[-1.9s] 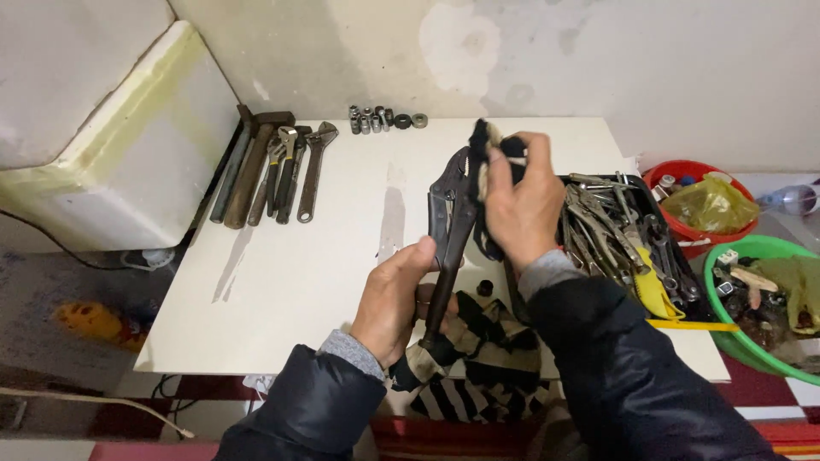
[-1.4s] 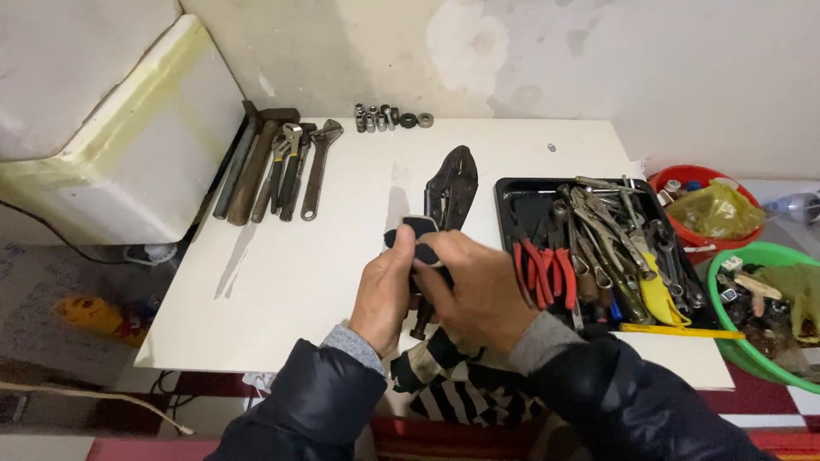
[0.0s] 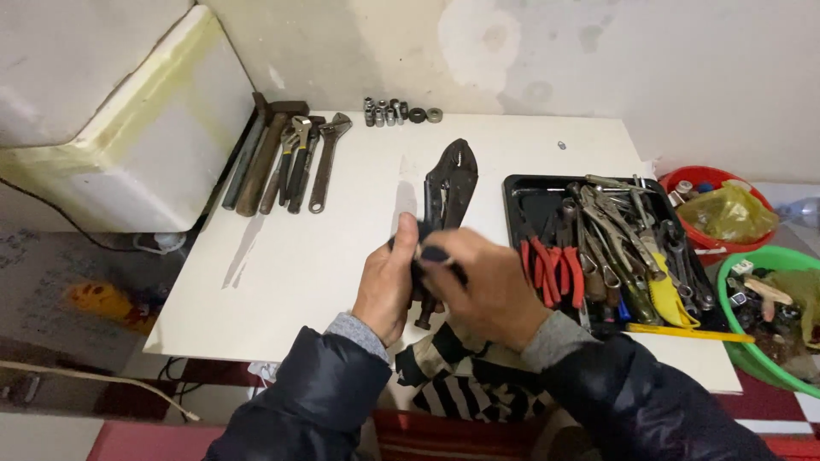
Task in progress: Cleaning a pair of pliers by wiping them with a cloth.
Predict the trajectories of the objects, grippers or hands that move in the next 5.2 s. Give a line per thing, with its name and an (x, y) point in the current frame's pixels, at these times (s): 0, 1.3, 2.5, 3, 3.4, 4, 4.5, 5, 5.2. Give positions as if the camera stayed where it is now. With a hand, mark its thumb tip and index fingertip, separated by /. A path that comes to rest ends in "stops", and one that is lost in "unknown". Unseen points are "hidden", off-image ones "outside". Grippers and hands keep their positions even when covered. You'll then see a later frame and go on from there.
dark locking pliers: (445, 211) (450, 238) (432, 203) (451, 176) (460, 187) (507, 246) (479, 260) (487, 256) (479, 264)
black and beige striped cloth: (433, 251) (472, 189) (421, 259) (446, 212) (446, 236) (531, 177) (490, 212) (520, 190) (492, 214)
left hand: (405, 216)/(441, 249) (443, 234)/(450, 223) (418, 203)/(442, 223) (438, 226)/(447, 212) (439, 228)/(453, 219) (553, 323)/(505, 222) (509, 299)/(503, 254) (497, 317)/(505, 268) (488, 309)/(498, 271)
right hand: (430, 246)/(431, 231) (462, 212)/(467, 194) (423, 268)/(427, 244) (446, 223)/(453, 205) (460, 234)/(465, 215) (520, 182)/(534, 150) (485, 216)/(483, 194) (525, 180)/(517, 188) (492, 215)/(492, 212)

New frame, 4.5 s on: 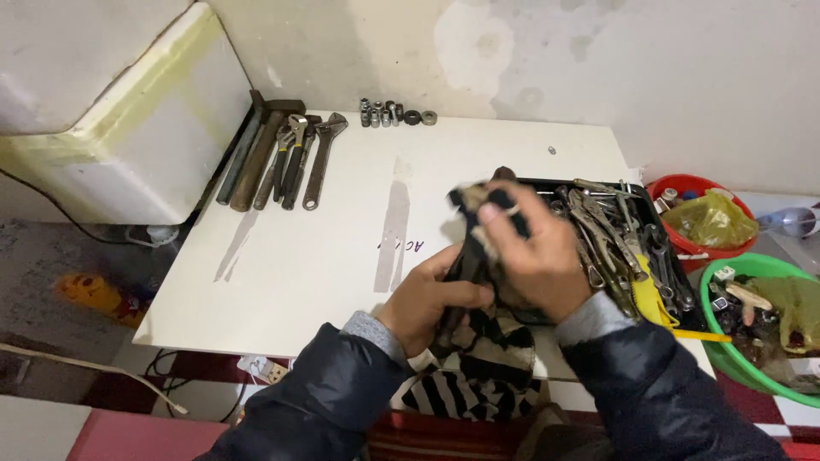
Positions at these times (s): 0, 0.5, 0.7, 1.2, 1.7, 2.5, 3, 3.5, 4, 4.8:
dark locking pliers: (470, 259) (479, 255) (470, 263) (477, 248) (460, 258) (430, 213) (421, 208) (419, 207) (419, 208) (476, 205)
black and beige striped cloth: (482, 211) (511, 191) (484, 213) (509, 172) (474, 198) (468, 230) (459, 228) (460, 228) (487, 250) (460, 231)
left hand: (499, 296)/(494, 253) (487, 314)/(495, 267) (478, 306)/(488, 270) (479, 314)/(490, 261) (476, 303)/(480, 260) (470, 254)/(446, 235) (465, 239)/(433, 231) (468, 236)/(435, 236) (468, 243)/(433, 241) (484, 283)/(483, 267)
right hand: (477, 215)/(476, 194) (516, 181)/(509, 190) (484, 214)/(484, 212) (522, 162)/(520, 176) (465, 197)/(470, 199) (491, 179)/(435, 204) (447, 240)/(448, 200) (448, 240)/(458, 199) (492, 211)/(488, 239) (456, 240)/(463, 251)

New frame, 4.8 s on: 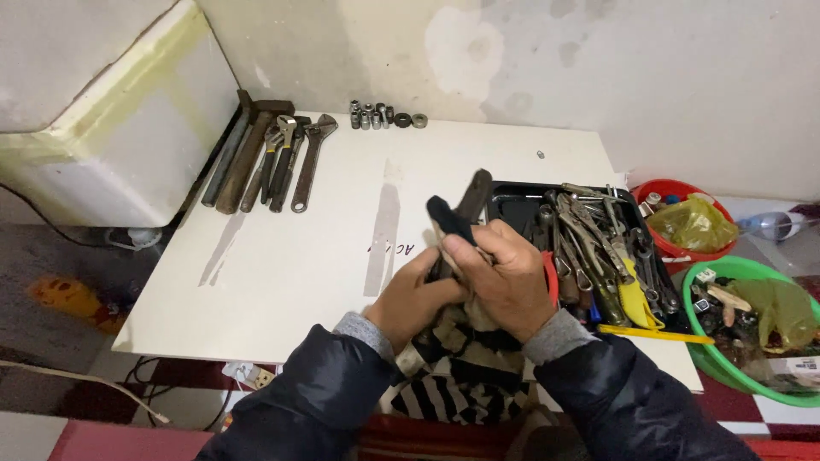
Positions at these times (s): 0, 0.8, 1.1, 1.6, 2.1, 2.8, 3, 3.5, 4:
dark locking pliers: (469, 207) (474, 260) (465, 266) (479, 252) (468, 253) (435, 206) (435, 198) (415, 203) (421, 187)
black and beige striped cloth: (454, 233) (512, 222) (490, 234) (521, 207) (502, 216) (444, 259) (443, 249) (430, 257) (454, 245)
left hand: (477, 285)/(476, 270) (471, 323)/(478, 289) (479, 310)/(481, 281) (488, 320)/(479, 279) (490, 311)/(479, 275) (424, 220)/(441, 239) (426, 220)/(447, 223) (404, 213)/(421, 214) (407, 217)/(425, 215)
right hand: (450, 242)/(456, 253) (506, 201)/(504, 218) (481, 215)/(493, 236) (512, 194)/(510, 216) (503, 209)/(506, 223) (427, 274)/(441, 289) (432, 268)/(446, 273) (426, 271)/(429, 271) (457, 233)/(448, 236)

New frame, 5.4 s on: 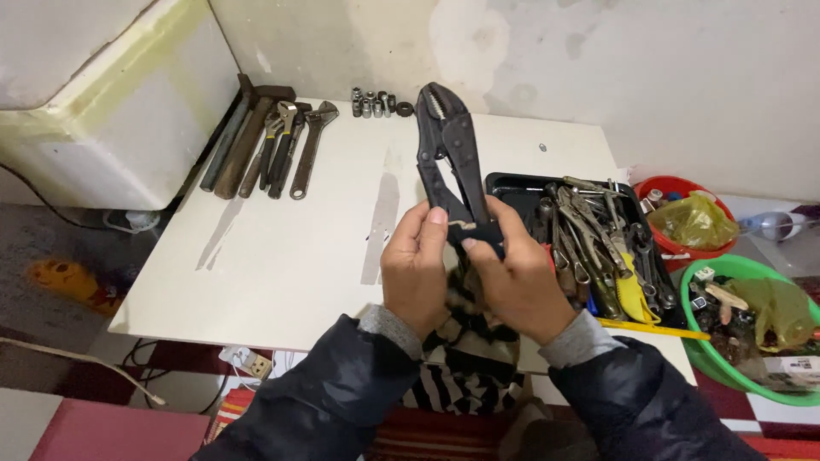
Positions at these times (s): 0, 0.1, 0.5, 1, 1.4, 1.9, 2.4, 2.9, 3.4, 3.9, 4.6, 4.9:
dark locking pliers: (455, 179) (449, 180) (440, 189) (426, 203) (455, 200) (459, 231) (466, 230) (460, 244) (457, 246) (458, 214) (458, 242) (488, 233)
black and beige striped cloth: (471, 241) (465, 250) (463, 242) (521, 213) (474, 229) (487, 192) (498, 191) (473, 196) (461, 217) (453, 241) (472, 212) (522, 177)
left hand: (437, 210)/(447, 200) (437, 212)/(448, 204) (450, 205)/(462, 214) (439, 208)/(447, 213) (424, 207)/(471, 237) (493, 250)/(477, 258) (503, 259)/(487, 261) (490, 272)/(478, 268) (484, 269)/(482, 258) (473, 276)/(474, 246) (469, 254)/(466, 215) (488, 273)/(480, 208)
right hand: (466, 241)/(477, 197) (475, 234)/(469, 202) (465, 242)/(467, 195) (521, 192)/(526, 189) (463, 234)/(488, 205) (489, 179)/(505, 163) (507, 177)/(524, 165) (476, 192)/(481, 186) (457, 217)/(463, 208) (443, 238)/(449, 229) (459, 209)/(474, 204) (520, 163)/(534, 160)

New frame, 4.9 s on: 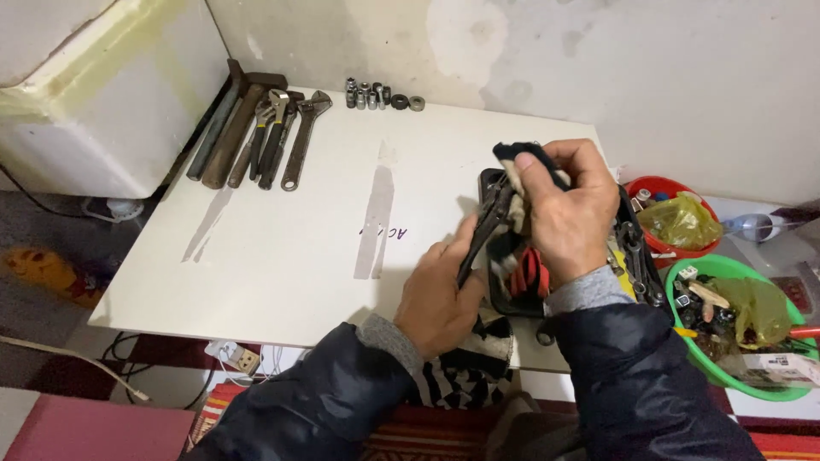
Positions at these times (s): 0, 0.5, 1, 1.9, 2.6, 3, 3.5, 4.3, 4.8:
dark locking pliers: (484, 228) (494, 227) (451, 214) (385, 218) (392, 208) (388, 215) (402, 203) (454, 167) (457, 182)
black and beige striped cloth: (520, 173) (533, 163) (478, 233) (427, 270) (451, 266) (451, 266) (456, 258) (497, 231) (484, 244)
left hand: (484, 269)/(477, 203) (501, 266)/(488, 212) (449, 218)/(435, 184) (369, 175)/(396, 201) (392, 180)/(430, 190) (385, 183)/(423, 194) (421, 197)/(446, 195) (448, 219)/(444, 194) (437, 223)/(435, 201)
right hand: (518, 159)/(532, 155) (538, 152)/(548, 151) (457, 222)/(467, 214) (415, 274)/(424, 266) (438, 265)/(444, 260) (432, 270)/(452, 249) (461, 269)/(464, 242) (496, 240)/(502, 203) (488, 260)/(497, 216)

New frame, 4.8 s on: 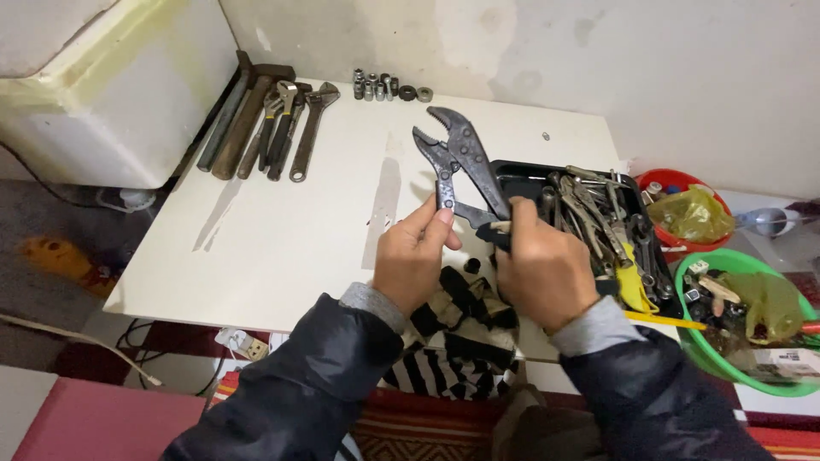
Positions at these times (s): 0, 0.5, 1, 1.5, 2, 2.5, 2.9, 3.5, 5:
dark locking pliers: (469, 173) (475, 169) (454, 155) (446, 148) (471, 162) (466, 172) (459, 179) (453, 193) (420, 186)
black and beige striped cloth: (495, 236) (517, 249) (513, 188) (482, 213) (523, 215) (521, 212) (495, 226) (474, 260) (413, 233)
left hand: (448, 214)/(446, 191) (439, 211)/(448, 187) (433, 199)/(455, 194) (425, 193)/(437, 177) (440, 205)/(452, 187) (436, 205)/(447, 192) (443, 200)/(452, 187) (485, 215)/(457, 184) (394, 180)/(439, 187)
right hand: (499, 252)/(508, 207) (509, 242)/(488, 221) (532, 181)/(555, 165) (497, 208)/(495, 206) (521, 206)/(508, 204) (492, 211)/(500, 211) (460, 242)/(470, 223) (450, 270)/(460, 250) (414, 264)/(413, 236)

